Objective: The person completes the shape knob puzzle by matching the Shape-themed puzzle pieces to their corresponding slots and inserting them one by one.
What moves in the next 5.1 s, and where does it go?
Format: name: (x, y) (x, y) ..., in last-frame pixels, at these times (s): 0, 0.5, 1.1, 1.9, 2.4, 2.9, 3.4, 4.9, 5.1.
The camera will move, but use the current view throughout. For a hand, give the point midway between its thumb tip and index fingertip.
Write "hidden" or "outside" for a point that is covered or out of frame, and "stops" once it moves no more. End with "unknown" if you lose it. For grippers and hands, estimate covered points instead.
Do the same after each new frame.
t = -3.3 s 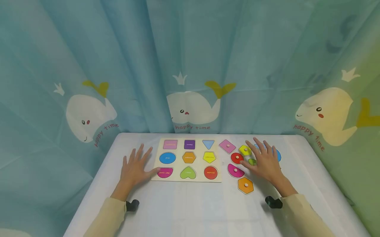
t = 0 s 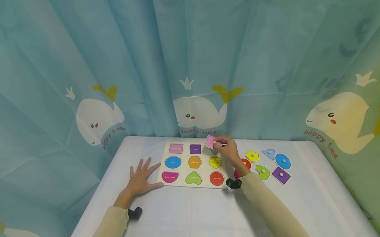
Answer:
pink rectangle puzzle piece: (213, 143) (196, 143) (178, 146) (176, 148) stops
right hand: (214, 143) (196, 144) (178, 146) (175, 149) (176, 149) (176, 149) (182, 147) (261, 159) (270, 162)

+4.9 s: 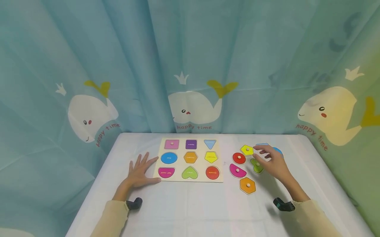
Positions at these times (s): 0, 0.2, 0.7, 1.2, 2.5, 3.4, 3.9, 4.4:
purple square puzzle piece: (274, 168) (274, 168) (274, 168) (275, 167) (274, 167) (263, 150) (242, 142) (221, 138)
right hand: (255, 153) (264, 156) (275, 162) (275, 167) (276, 168) (265, 151) (243, 143) (222, 139)

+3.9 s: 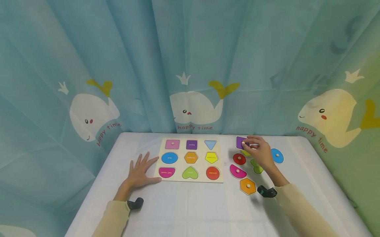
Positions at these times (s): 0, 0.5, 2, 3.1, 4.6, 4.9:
purple square puzzle piece: (243, 143) (222, 139) (192, 144) stops
right hand: (244, 143) (223, 140) (191, 145) (191, 145) (226, 138) (238, 135)

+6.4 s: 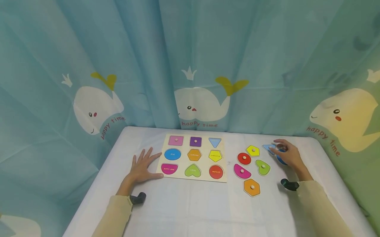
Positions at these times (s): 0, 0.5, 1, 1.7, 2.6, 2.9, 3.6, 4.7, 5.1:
light blue triangle puzzle piece: (270, 149) (269, 149) (269, 149) (269, 148) (256, 141) (245, 139) (222, 139) (214, 141) (214, 142)
right hand: (273, 145) (272, 148) (273, 148) (273, 148) (258, 141) (247, 140) (224, 139) (215, 142) (215, 142)

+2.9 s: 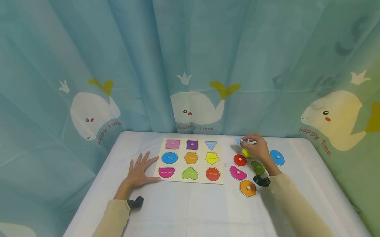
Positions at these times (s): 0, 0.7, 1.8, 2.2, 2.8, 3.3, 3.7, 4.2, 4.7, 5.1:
light blue triangle puzzle piece: (240, 141) (218, 141) (210, 144) stops
right hand: (242, 142) (220, 141) (211, 144) (211, 144) (211, 145) (214, 143) (231, 140) (258, 142) (276, 147) (279, 151)

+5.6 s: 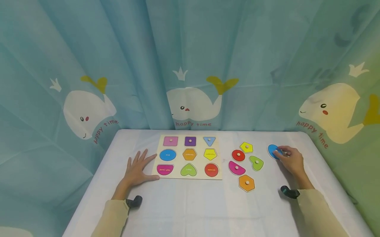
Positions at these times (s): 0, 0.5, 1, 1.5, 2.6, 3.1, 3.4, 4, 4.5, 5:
blue oval puzzle piece: (275, 151) (275, 151) (275, 152) (273, 150) (245, 139) (226, 136) (213, 137) (194, 140) (179, 147) (170, 152)
right hand: (278, 151) (278, 152) (278, 152) (277, 150) (246, 139) (227, 136) (214, 136) (194, 140) (179, 146) (170, 152)

